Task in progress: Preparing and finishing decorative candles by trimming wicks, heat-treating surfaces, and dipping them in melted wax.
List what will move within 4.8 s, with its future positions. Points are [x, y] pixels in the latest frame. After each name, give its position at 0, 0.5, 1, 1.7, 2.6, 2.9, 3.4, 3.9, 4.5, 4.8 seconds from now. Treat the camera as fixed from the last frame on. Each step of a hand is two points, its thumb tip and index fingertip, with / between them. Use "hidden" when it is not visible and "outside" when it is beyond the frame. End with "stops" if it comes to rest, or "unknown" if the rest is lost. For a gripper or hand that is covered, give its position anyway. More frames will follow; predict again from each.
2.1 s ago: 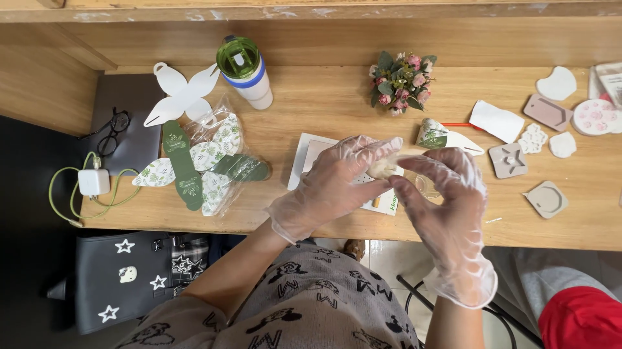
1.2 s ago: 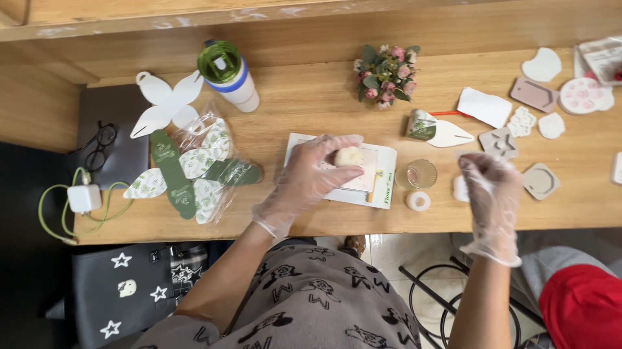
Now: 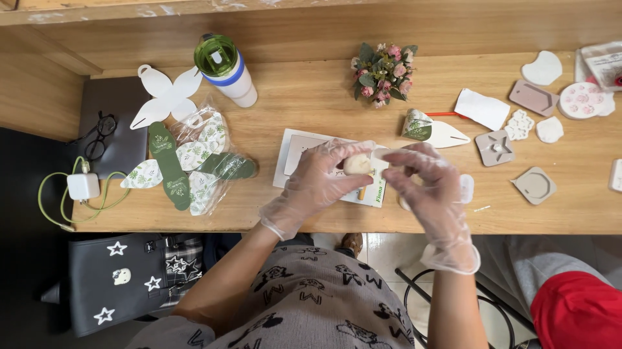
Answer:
small cream candle with wick: [358, 165] [359, 169] [367, 179] [370, 181] [371, 180] [365, 166] [371, 167] [373, 169] [372, 185] [384, 192]
left hand: [376, 182]/[370, 145] [380, 186]/[375, 153] [370, 168]/[382, 164] [373, 155]/[388, 166] [367, 171]/[388, 169] [367, 172]/[373, 145] [375, 185]/[376, 146] [383, 191]/[380, 152] [390, 203]/[382, 166] [396, 212]/[397, 173]
right hand: [379, 175]/[382, 160] [372, 164]/[373, 168] [393, 134]/[385, 137] [383, 144]/[381, 155] [399, 142]/[395, 150] [382, 171]/[390, 168] [371, 181]/[379, 177] [392, 180]/[380, 179] [386, 181]/[384, 176] [412, 187]/[409, 183]

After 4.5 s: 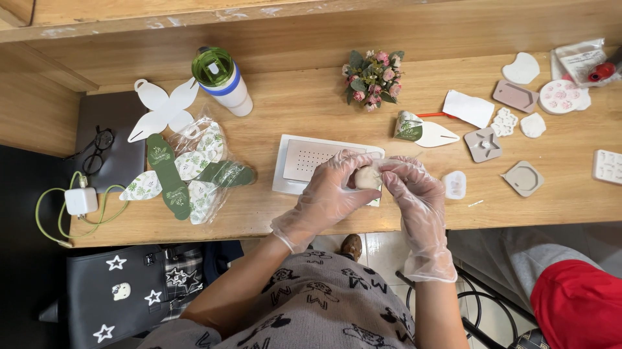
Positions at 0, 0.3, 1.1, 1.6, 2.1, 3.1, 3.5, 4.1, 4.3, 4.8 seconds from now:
small cream candle with wick: [367, 178] [379, 184] [442, 220] [455, 231] [466, 261] outside outside outside outside outside
left hand: [385, 194]/[375, 160] [391, 202]/[390, 166] [441, 216]/[454, 207] [458, 242]/[468, 222] [470, 281]/[483, 253] outside outside outside outside outside
right hand: [380, 173]/[378, 169] [405, 177]/[402, 174] [423, 237]/[466, 209] [433, 244]/[455, 258] [454, 266]/[466, 282] outside outside outside outside outside

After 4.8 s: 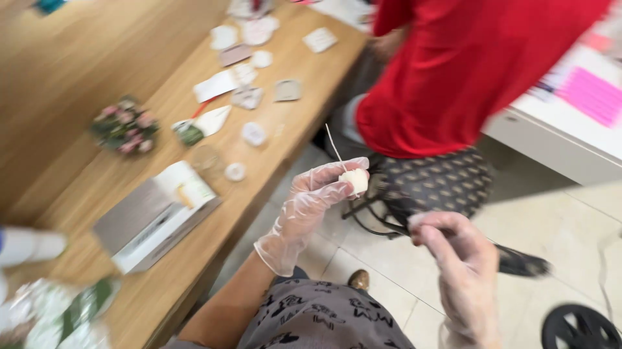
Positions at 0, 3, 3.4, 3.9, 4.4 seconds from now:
small cream candle with wick: [355, 181] [391, 231] [454, 188] [470, 184] [519, 139]
white desk drawer: [539, 141] [459, 123] [463, 123] [517, 108] [517, 108]
left hand: [352, 189]/[360, 163] [359, 197]/[352, 189] [459, 189]/[442, 178] [479, 201]/[466, 173] [524, 136]/[511, 136]
right hand: [427, 235]/[420, 225] [572, 177]/[537, 178] [564, 181]/[543, 176] [527, 111]/[515, 109] [469, 121]/[462, 124]

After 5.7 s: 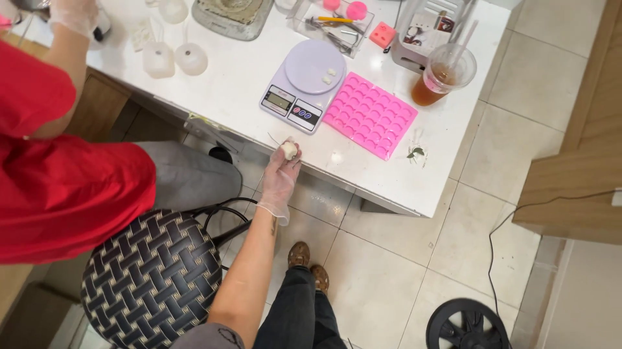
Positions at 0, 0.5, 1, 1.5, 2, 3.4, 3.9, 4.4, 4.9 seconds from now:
small cream candle with wick: [289, 149] [342, 151] [418, 131] [424, 129] [424, 134] [429, 131] [428, 130] [431, 131] [438, 131]
black-handled scissors: hidden hidden [444, 312] [424, 190] [419, 180] [426, 172] [424, 174] [428, 173] [435, 170]
left hand: [281, 147]/[287, 139] [335, 144]/[343, 138] [418, 134]/[418, 118] [425, 136]/[425, 120] [425, 141]/[425, 124] [431, 138]/[432, 122] [430, 136]/[431, 121] [433, 136]/[434, 123] [439, 135]/[441, 124]

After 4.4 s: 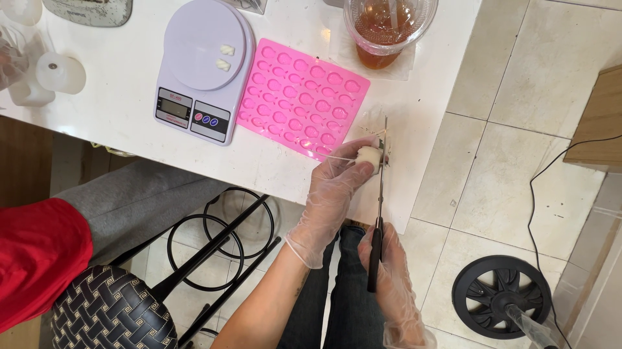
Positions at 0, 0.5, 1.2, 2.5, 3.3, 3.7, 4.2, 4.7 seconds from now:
small cream candle with wick: [368, 158] [377, 159] [377, 156] [364, 152] [364, 156] [369, 156] [336, 149] [316, 149]
black-handled scissors: [379, 211] [387, 206] [391, 204] [386, 201] [388, 203] [385, 206] [413, 195] [390, 159]
left hand: [370, 169]/[373, 141] [378, 167]/[383, 142] [377, 162]/[384, 138] [359, 154]/[364, 134] [362, 158]/[369, 138] [368, 154]/[371, 136] [344, 151]/[344, 136] [326, 148]/[320, 134]
right hand: [361, 242]/[363, 243] [367, 238]/[369, 236] [371, 238]/[371, 235] [386, 248]/[370, 241] [392, 251]/[376, 251] [378, 249]/[370, 252] [397, 227]/[383, 242] [375, 189]/[398, 180]

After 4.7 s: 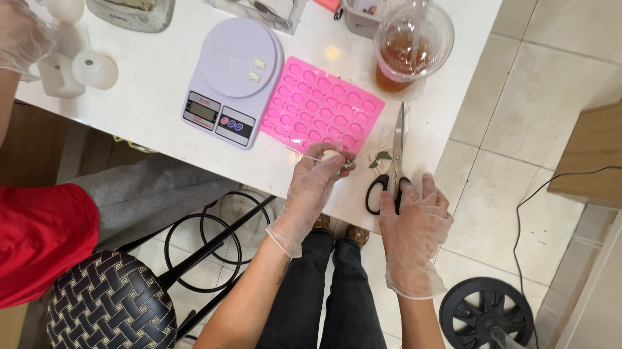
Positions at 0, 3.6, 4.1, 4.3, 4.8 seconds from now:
small cream candle with wick: [332, 158] outside outside outside outside
left hand: [342, 157]/[335, 145] outside outside outside outside

